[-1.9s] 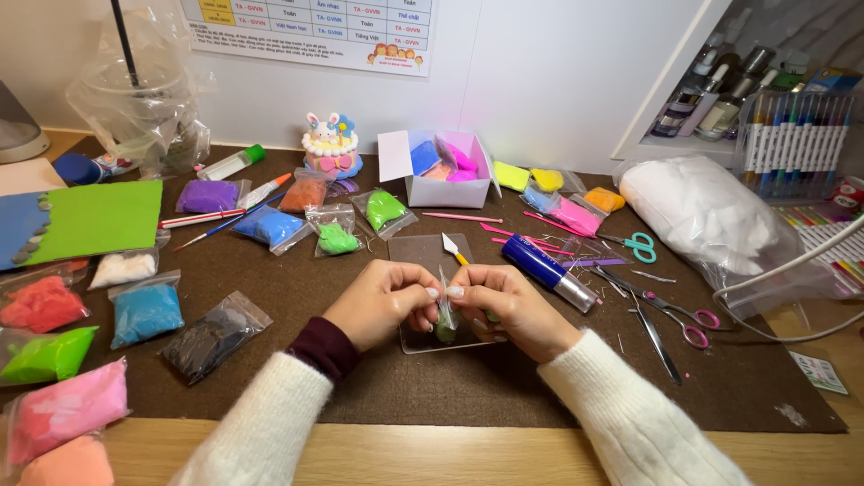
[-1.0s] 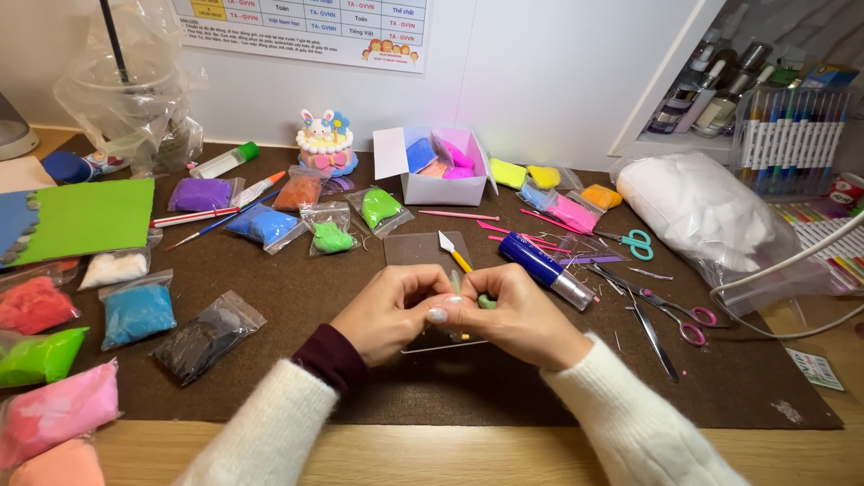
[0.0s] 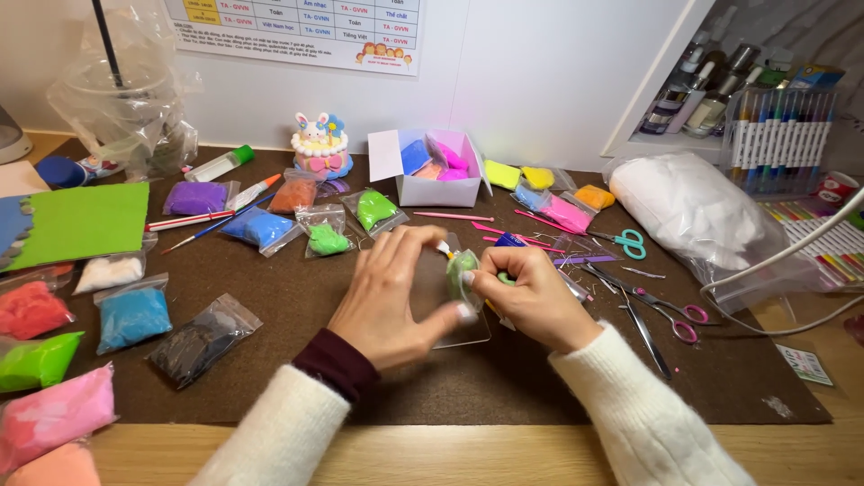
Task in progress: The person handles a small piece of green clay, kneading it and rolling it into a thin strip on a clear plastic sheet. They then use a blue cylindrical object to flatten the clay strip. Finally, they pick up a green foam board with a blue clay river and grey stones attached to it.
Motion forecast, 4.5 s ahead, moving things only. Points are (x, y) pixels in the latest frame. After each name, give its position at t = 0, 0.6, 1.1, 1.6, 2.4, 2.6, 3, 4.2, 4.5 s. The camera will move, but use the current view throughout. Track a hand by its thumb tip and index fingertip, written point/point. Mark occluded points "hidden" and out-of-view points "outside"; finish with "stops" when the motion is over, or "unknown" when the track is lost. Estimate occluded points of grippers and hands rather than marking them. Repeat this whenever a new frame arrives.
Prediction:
zip bag of pale green clay: (463, 277) (425, 286) (427, 286) (429, 297) (407, 266) (409, 257) (417, 286) (405, 301) (414, 308)
small lump of pale green clay: (506, 279) (509, 281) (460, 270) hidden hidden hidden hidden hidden hidden
left hand: (458, 313)/(445, 252) (444, 307)/(422, 279) (454, 307)/(430, 272) (440, 321)/(426, 289) (441, 289)/(411, 260) (435, 265)/(423, 248) (429, 263)/(423, 277) (422, 263)/(421, 276) (427, 263)/(428, 282)
right hand: (466, 280)/(482, 300) (494, 279)/(482, 262) (463, 288)/(458, 257) (444, 301)/(444, 271) (467, 281)/(456, 221) (449, 280)/(447, 240) (445, 280)/(441, 260) (427, 301)/(431, 315) (427, 299)/(436, 316)

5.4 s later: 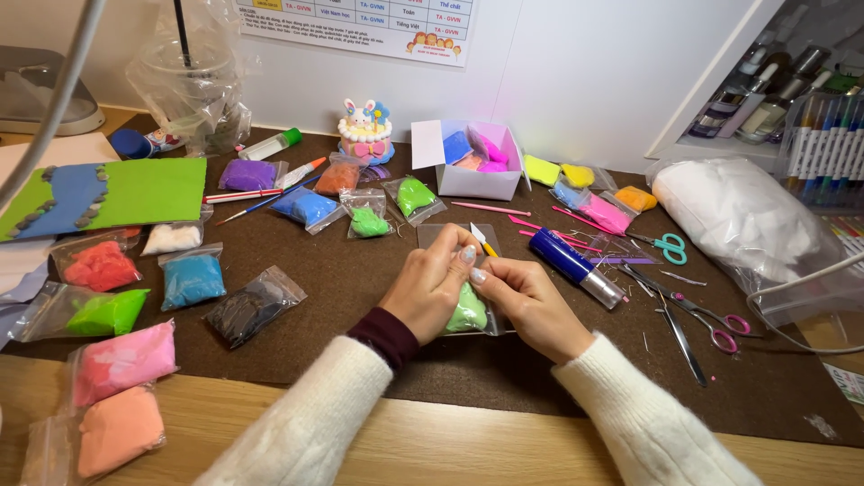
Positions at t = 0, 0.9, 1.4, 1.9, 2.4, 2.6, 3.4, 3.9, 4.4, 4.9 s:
zip bag of pale green clay: (467, 308) (457, 274) (451, 290) (313, 272) (266, 267) stops
green board with blue clay river and stones: (109, 196) (109, 196) (109, 196) (109, 196) (109, 196) (102, 198) (76, 164) (222, 214) (436, 235) (446, 245)
left hand: (467, 244)/(478, 249) (438, 224)/(444, 240) (467, 248)/(467, 260) (325, 246)/(317, 253) (59, 169)/(37, 190) (9, 165)/outside outside (133, 186)/(153, 198) (339, 217)/(348, 231) (355, 227)/(357, 246)
right hand: (472, 278)/(476, 303) (464, 276)/(481, 309) (459, 286)/(481, 315) (457, 295)/(473, 315) (459, 293)/(488, 314) (457, 296)/(485, 317) (452, 302)/(473, 322) (480, 257)/(467, 291) (517, 233)/(506, 242) (508, 229)/(499, 233)

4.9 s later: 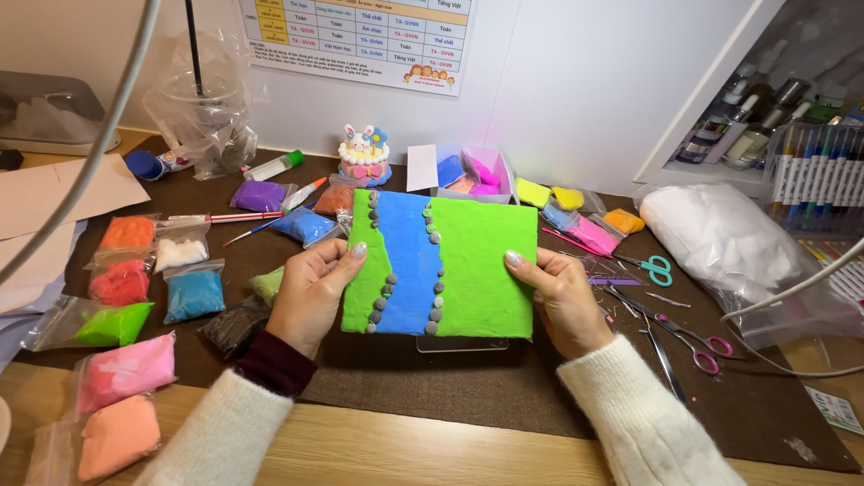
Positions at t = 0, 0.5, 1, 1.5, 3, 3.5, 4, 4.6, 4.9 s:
green board with blue clay river and stones: (440, 265) (446, 263) (448, 267) (454, 271) (452, 317) stops
left hand: (355, 246)/(357, 264) (354, 246)/(362, 261) (357, 249)/(365, 265) (370, 257)/(371, 278) (355, 241)/(360, 267) (362, 247)/(367, 271) (375, 254)/(371, 274) (373, 249)/(369, 276) (360, 237)/(373, 263)
right hand: (499, 250)/(491, 254) (502, 255)/(496, 258) (492, 261)/(492, 258) (500, 261)/(496, 260) (482, 285)/(487, 284) stops

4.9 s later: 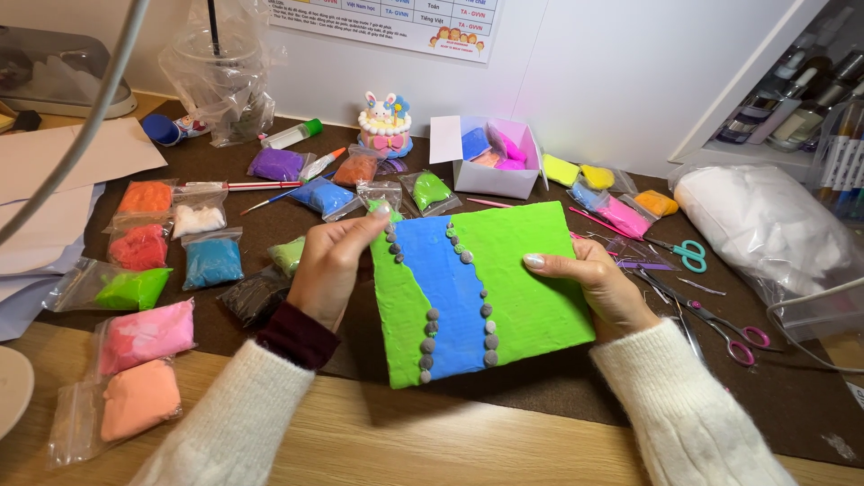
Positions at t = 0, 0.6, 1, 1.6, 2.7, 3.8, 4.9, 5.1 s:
green board with blue clay river and stones: (479, 293) (454, 298) (455, 326) (465, 329) (468, 303) stops
yellow sculpting tool with white tips: hidden hidden (523, 270) (528, 255) (530, 231) stops
small zip bag of mint green clay: (381, 201) (381, 201) (381, 201) (381, 201) (439, 225) (292, 163) (246, 205) (246, 205)
left hand: (384, 205)/(397, 233) (368, 222)/(381, 238) (387, 250)/(389, 270) (392, 249)/(396, 265) (433, 231)/(443, 211) (288, 177)/(297, 156) (346, 240)/(339, 220) (328, 215)/(327, 207)
right hand: (513, 260)/(516, 259) (550, 257)/(535, 271) (567, 257)/(565, 256) (533, 268)/(541, 277) (542, 226)/(534, 213) (525, 236)/(513, 243) (511, 250)/(506, 259) (516, 252)/(515, 269)

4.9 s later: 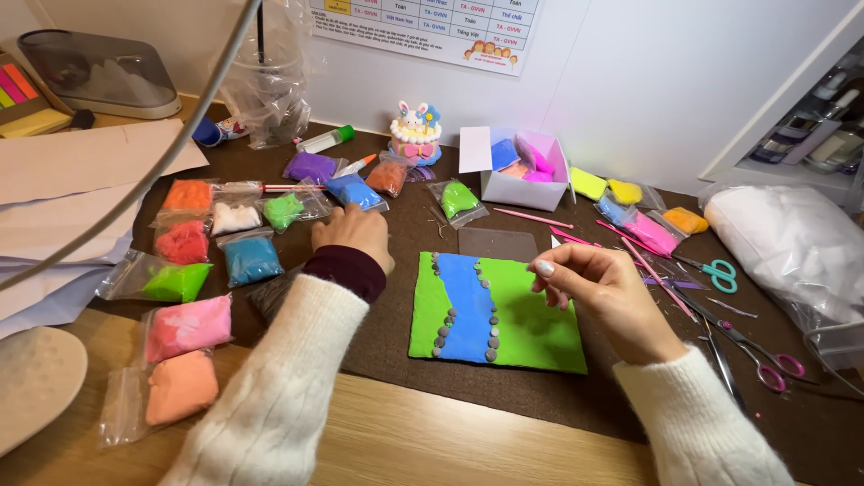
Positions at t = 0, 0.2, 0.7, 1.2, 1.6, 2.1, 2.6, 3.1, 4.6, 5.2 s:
zip bag of bright green clay: (458, 201) (458, 201) (458, 201) (480, 208) (477, 184) (504, 237) (512, 240) stops
left hand: (374, 247)/(368, 227) (358, 222)/(356, 213) (369, 214)/(374, 198) (470, 220)/(466, 209) (470, 186)/(460, 181) (492, 244)/(501, 250) (499, 239)/(506, 252) (500, 240)/(510, 252) (497, 251)/(507, 258) (498, 252)/(508, 259)
right hand: (539, 265)/(533, 274) (544, 267)/(542, 285) (543, 264)/(552, 293) (552, 259)/(554, 278) (552, 251)/(552, 269) (517, 240)/(523, 239) (519, 246)/(527, 244) (524, 244)/(533, 242) (523, 247)/(539, 246) (524, 247)/(542, 246)

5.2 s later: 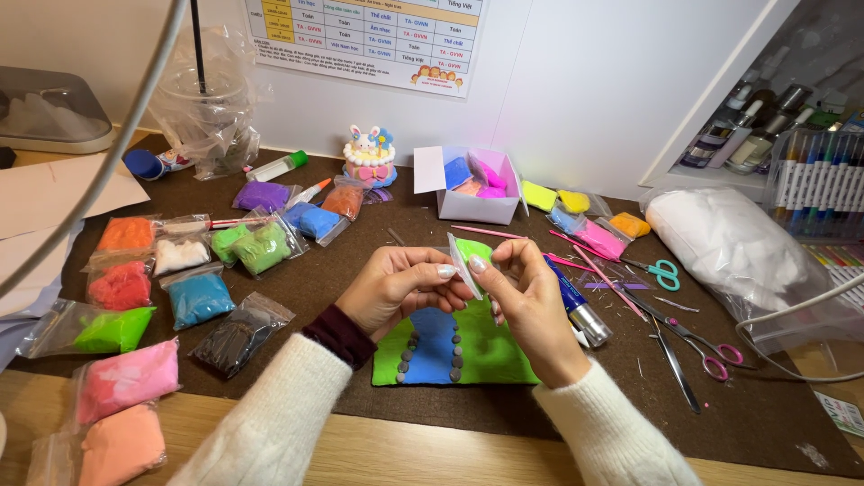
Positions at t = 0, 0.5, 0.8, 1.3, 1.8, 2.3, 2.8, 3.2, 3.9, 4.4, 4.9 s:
zip bag of bright green clay: (471, 261) (472, 260) (477, 260) (480, 258) (480, 260) (472, 264) (462, 296) (470, 276) (456, 279) (465, 293) (454, 276)
left hand: (453, 271)/(464, 276) (453, 272)/(462, 278) (451, 276)/(460, 279) (450, 273)/(462, 278) (451, 276)/(457, 282) (468, 269)/(463, 291) (470, 277)/(460, 291) (466, 259)/(450, 255) (474, 304)/(475, 260) (475, 317)/(490, 267) (464, 300)/(477, 249)
right hand: (479, 264)/(496, 260) (478, 263)/(496, 260) (480, 262)/(505, 254) (481, 261)/(507, 253) (475, 266)/(509, 254) (449, 295)/(469, 303) (468, 280)/(476, 309) (482, 265)/(487, 294) (481, 280)/(480, 273) (488, 296)/(483, 291) (493, 281)/(491, 275)

